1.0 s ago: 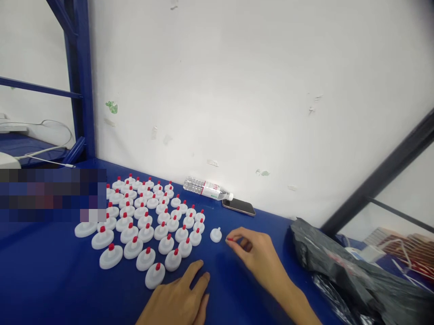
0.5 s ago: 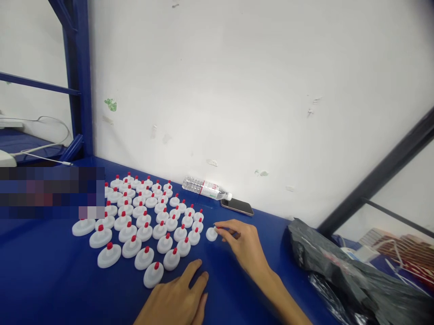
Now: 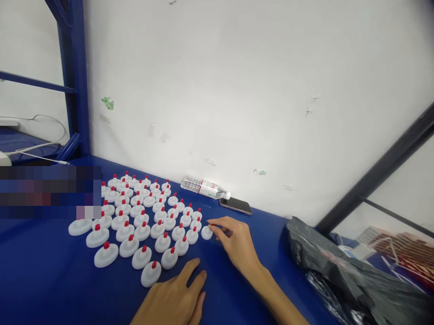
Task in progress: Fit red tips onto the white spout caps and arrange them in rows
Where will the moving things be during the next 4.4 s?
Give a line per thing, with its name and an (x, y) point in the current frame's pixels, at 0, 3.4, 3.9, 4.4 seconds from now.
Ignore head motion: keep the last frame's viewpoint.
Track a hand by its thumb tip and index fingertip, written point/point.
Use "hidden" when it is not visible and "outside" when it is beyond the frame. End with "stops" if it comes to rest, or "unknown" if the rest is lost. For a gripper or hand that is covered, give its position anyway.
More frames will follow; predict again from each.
right hand: (212, 227)/(206, 224) (230, 212)/(223, 216) (229, 213)/(222, 218) (225, 217)/(218, 217)

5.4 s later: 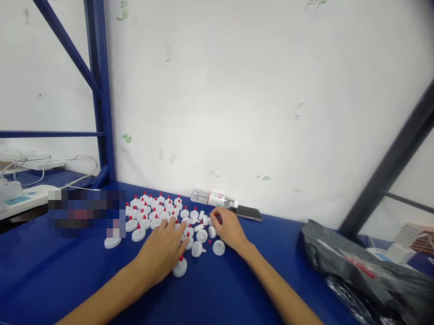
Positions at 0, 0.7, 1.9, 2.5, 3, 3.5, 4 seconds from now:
left hand: (183, 240)/(185, 234) (211, 218)/(204, 219) (212, 211)/(206, 220) (209, 209)/(203, 218) (221, 232)/(219, 234) (221, 245)/(223, 244) (222, 235)/(222, 242)
right hand: (213, 216)/(211, 220) (242, 199)/(236, 213) (240, 213)/(243, 226) (230, 233)/(235, 236) (241, 221)/(236, 225) (237, 220)/(235, 223) (230, 230)/(224, 234)

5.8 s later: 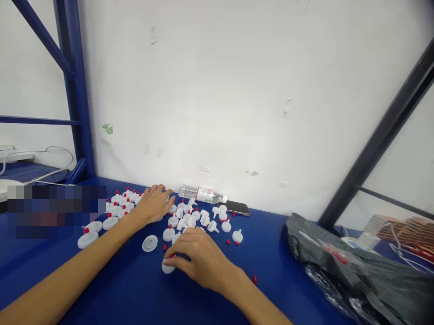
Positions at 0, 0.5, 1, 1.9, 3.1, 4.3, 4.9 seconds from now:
white spout cap with red tip: (168, 265) (214, 231) hidden hidden hidden hidden hidden
left hand: (175, 199)/(172, 193) (184, 227)/(174, 229) (190, 219)/(171, 223) (179, 230)/(179, 225) (190, 201)/(189, 197) (184, 200)/(181, 198) (179, 217)/(172, 218)
right hand: (163, 264)/(164, 261) (210, 222)/(210, 225) (219, 216)/(218, 219) (215, 213)/(218, 223) (201, 207)/(198, 204) (203, 208)/(198, 210) (201, 214)/(195, 215)

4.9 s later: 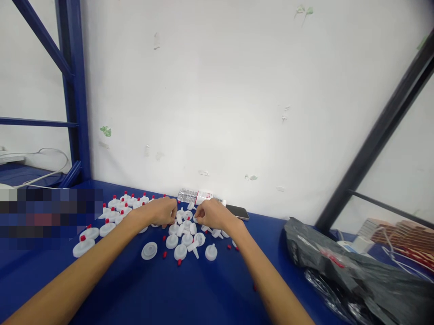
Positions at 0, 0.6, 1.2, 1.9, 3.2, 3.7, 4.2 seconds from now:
left hand: (179, 223)/(171, 223) (179, 222)/(173, 220) (179, 223)/(174, 220) (186, 212)/(181, 210) (191, 208)/(187, 206) (173, 208)/(168, 199) (170, 211)/(166, 207)
right hand: (202, 219)/(195, 220) (201, 217)/(198, 217) (190, 219)/(189, 218) (194, 206)/(193, 211) (206, 208)/(203, 206) (219, 205)/(213, 205) (229, 214)/(220, 213)

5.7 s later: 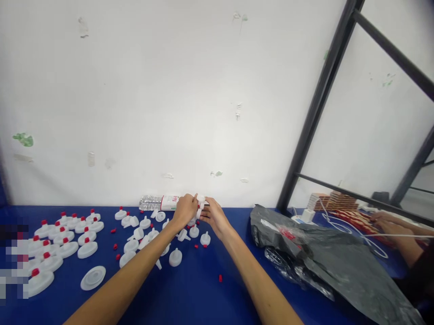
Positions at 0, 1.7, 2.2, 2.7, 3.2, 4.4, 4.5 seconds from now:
white spout cap: (201, 203) (207, 210) (215, 209) (215, 205) (217, 220) (220, 228) (220, 228)
small red tip: hidden hidden hidden hidden hidden (158, 197) (179, 196)
left hand: (201, 201)/(196, 199) (210, 205)/(207, 207) (212, 209)/(209, 210) (213, 210)/(209, 210) (196, 199)/(191, 200) (165, 199)/(161, 202) (185, 198)/(182, 201)
right hand: (204, 196)/(201, 200) (213, 199)/(208, 201) unknown

